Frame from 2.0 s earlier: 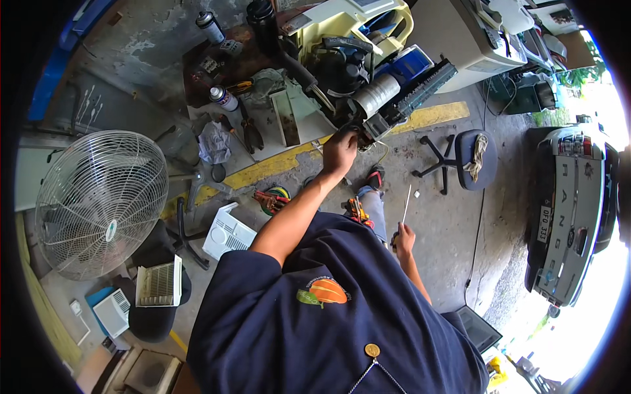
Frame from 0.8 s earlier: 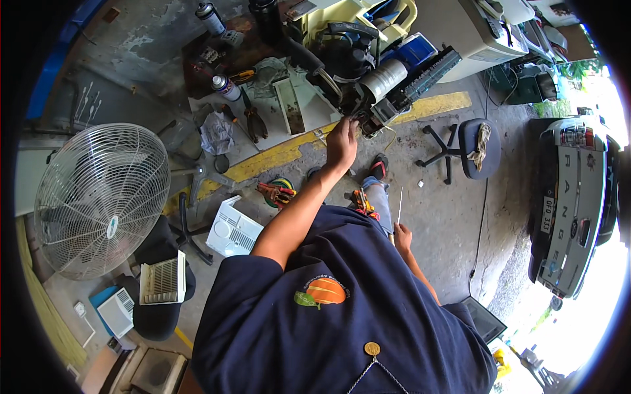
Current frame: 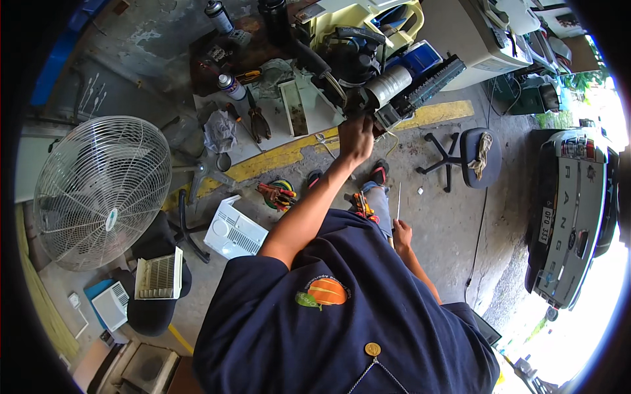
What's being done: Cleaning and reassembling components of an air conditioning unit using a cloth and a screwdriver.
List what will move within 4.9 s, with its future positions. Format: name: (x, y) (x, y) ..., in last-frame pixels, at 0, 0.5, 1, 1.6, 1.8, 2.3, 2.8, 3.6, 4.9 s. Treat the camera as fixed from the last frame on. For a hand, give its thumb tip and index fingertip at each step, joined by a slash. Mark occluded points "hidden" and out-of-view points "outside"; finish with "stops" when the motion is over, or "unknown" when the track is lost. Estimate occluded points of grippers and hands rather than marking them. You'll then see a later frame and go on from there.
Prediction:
long screwdriver with black and yellow handle: (398, 215) (399, 209) (396, 215) (394, 215) (396, 212) (399, 209) (325, 186) (384, 224) (387, 229)
white power cord: (320, 139) (320, 139) (320, 139) (320, 139) (320, 139) (320, 139) (320, 139) (326, 139) (344, 137)
left hand: (371, 126)/(371, 125) (370, 130)/(364, 127) (372, 136)/(376, 127) (363, 124)/(364, 120) (367, 121)/(370, 120) (316, 173)/(319, 161) (316, 192)/(315, 191) (359, 141)/(356, 139) (349, 139)/(346, 133)
right hand: (396, 220)/(394, 222) (396, 215)/(394, 218) (393, 220)/(392, 222) (390, 219)/(389, 222) (392, 216)/(390, 218) (402, 218)/(400, 222) (358, 197)/(352, 180) (387, 242)/(388, 241) (382, 245)/(384, 247)

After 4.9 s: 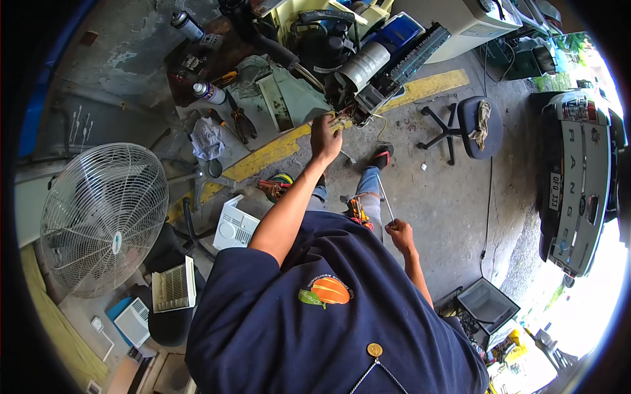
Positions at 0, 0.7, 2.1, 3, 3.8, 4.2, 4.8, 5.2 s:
long screwdriver with black and yellow handle: (390, 212) (371, 189) (336, 206) (254, 113) hidden hidden hidden (258, 123)
beige cloth: (481, 125) (481, 125) (481, 125) (481, 125) (487, 121) (497, 118) (494, 149) (455, 183)
white power cord: (335, 123) (353, 138) (321, 126) stops
left hand: (338, 125)/(334, 120) (347, 127)/(349, 128) (313, 182)/(317, 174) (269, 143)/(267, 139) (320, 196)/(317, 197) (394, 176)/(388, 175) (450, 168)/(453, 159) (436, 192)/(438, 183)
right hand: (387, 228)/(390, 230) (369, 175)/(365, 177) (364, 206)/(354, 199) (378, 239)/(375, 240) (463, 130)/(463, 129) (477, 118)/(478, 116) (481, 165)/(482, 158) (469, 197)/(471, 190)

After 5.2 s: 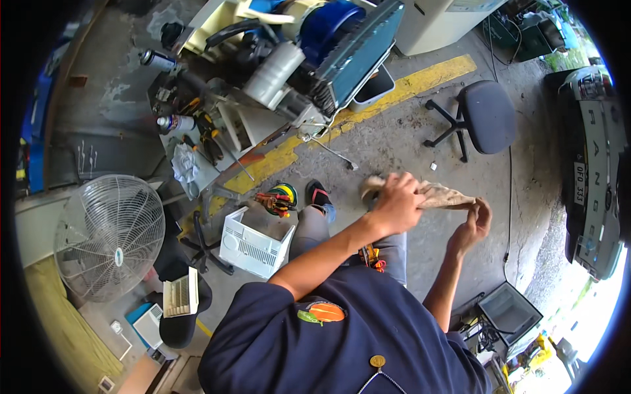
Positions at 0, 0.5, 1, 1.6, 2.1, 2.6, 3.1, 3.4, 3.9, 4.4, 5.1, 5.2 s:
beige cloth: (434, 195) (345, 164) (333, 160) (344, 164) (329, 189) (301, 160) (321, 181) (318, 186) (333, 196) (325, 182) (276, 136) (276, 121)
white power cord: (308, 137) (308, 137) (308, 137) (302, 153) (303, 167) (299, 173) (294, 143) (294, 151) (300, 157) (295, 171) (281, 177) (282, 179)
left hand: (422, 203)/(423, 192) (365, 184)/(367, 178) (340, 164)/(339, 157) (310, 160)/(311, 158) (304, 174)/(308, 173) (304, 181)/(306, 178) (296, 165)/(295, 155) (288, 148)/(294, 141) (281, 147)/(291, 143) (287, 154)/(292, 146) (268, 156)/(267, 148) (271, 157)/(271, 149)
right hand: (469, 205)/(471, 196) (379, 167)/(368, 160) (339, 141)/(333, 138) (329, 151)/(322, 148) (308, 176)/(302, 175) (287, 160)/(285, 151) (302, 181)/(300, 174) (301, 176)/(298, 164) (319, 184)/(320, 177) (304, 167)/(305, 159) (266, 121)/(270, 121) (265, 118)/(270, 119)

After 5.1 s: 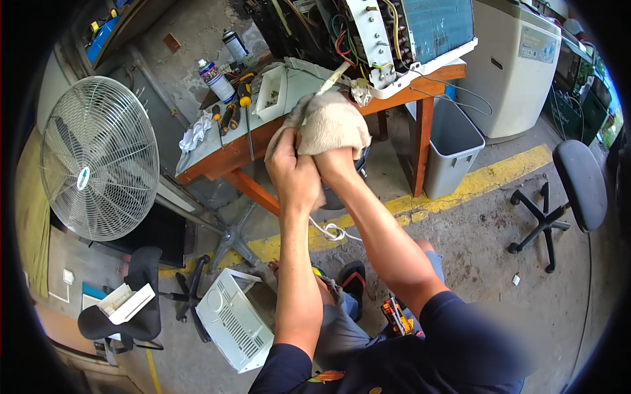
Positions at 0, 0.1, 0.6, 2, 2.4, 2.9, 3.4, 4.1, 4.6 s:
beige cloth: (327, 125) (334, 103) (339, 91) (340, 100) (344, 98) (338, 110) (332, 126) (344, 146) (455, 234)
white power cord: (314, 212) (315, 216) (319, 205) (314, 204) (314, 220) (307, 221) (310, 217) (319, 215) (368, 201)
left hand: (303, 134)/(308, 128) (307, 137)/(312, 130) (303, 138)/(316, 143) (297, 147)/(310, 149) (309, 144)/(310, 138) (304, 144)/(306, 141) (312, 146)/(311, 141) (301, 131)/(319, 142) (353, 132)/(363, 128)
right hand: (321, 109)/(327, 114) (321, 107)/(327, 114) (319, 106)/(326, 104) (306, 113)/(311, 110) (305, 114)/(309, 111) (294, 117)/(298, 115) (292, 131)/(295, 128) (305, 148)/(307, 145) (453, 229)/(455, 221)

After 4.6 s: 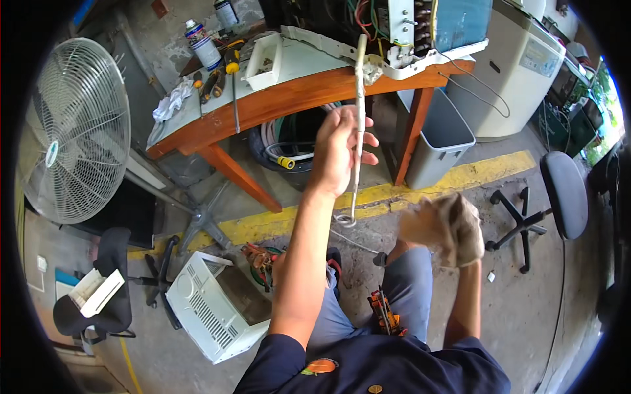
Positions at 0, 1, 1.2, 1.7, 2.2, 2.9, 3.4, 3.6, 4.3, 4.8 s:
beige cloth: (446, 227) (570, 176) stops
white rag: (173, 100) (173, 100) (170, 97) (164, 87) (384, 185) (414, 168) (318, 84) (335, 52) (320, 63) (324, 44)
white power cord: (356, 187) (345, 173) (345, 173) (345, 173) (345, 173) (349, 178) (305, 222) (309, 237) (300, 217) (297, 219)
left hand: (348, 111)/(358, 109) (345, 88)/(341, 85) (184, 80)/(180, 77) (160, 76)/(159, 75) (370, 215)/(376, 206) (353, 115)/(353, 114) (318, 107)/(319, 119) (319, 109)/(315, 116) (298, 114)/(301, 94) (310, 107)/(311, 112)
right hand: (440, 221)/(443, 213) (523, 215)/(523, 210) (458, 251)/(454, 247) (460, 245)/(455, 242) (409, 215)/(395, 207) (426, 170)/(414, 163) (346, 78)/(313, 77) (354, 41)/(325, 48) (336, 49)/(312, 68) (343, 40)/(317, 47)

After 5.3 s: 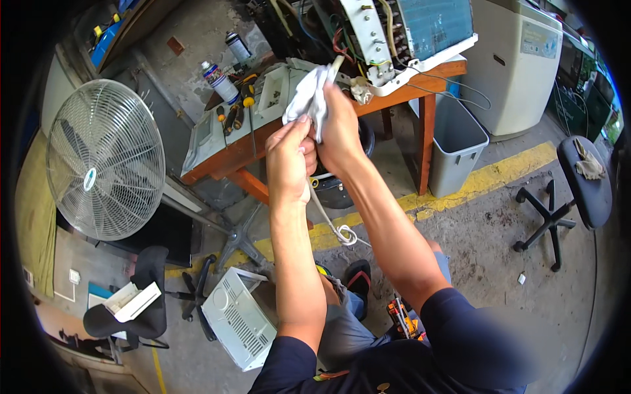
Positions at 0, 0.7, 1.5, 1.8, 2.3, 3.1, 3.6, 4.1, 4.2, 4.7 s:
white rag: (309, 98) (398, 170) (237, 317) (244, 320) stops
white power cord: (321, 209) (348, 165) (377, 196) stops
white rectangular tray of screws: (274, 93) (274, 93) (274, 93) (274, 93) (276, 93) (333, 162) (405, 242) (414, 242) (415, 242) (413, 236)
left hand: (301, 119)/(310, 132) (336, 147)/(327, 140) (239, 315)/(227, 317) (214, 236)/(214, 237) (257, 82)/(253, 97) (313, 153)/(313, 168) (397, 244)/(395, 253) (407, 252)/(404, 256) (407, 253)/(403, 253) (408, 270)/(413, 257)
right hand: (331, 80)/(309, 91) (407, 169)/(395, 154) (420, 242)/(412, 237) (434, 252)/(433, 246) (442, 262)/(445, 256) (427, 258)/(424, 254) (439, 257)/(411, 246) (446, 264)/(420, 249) stops

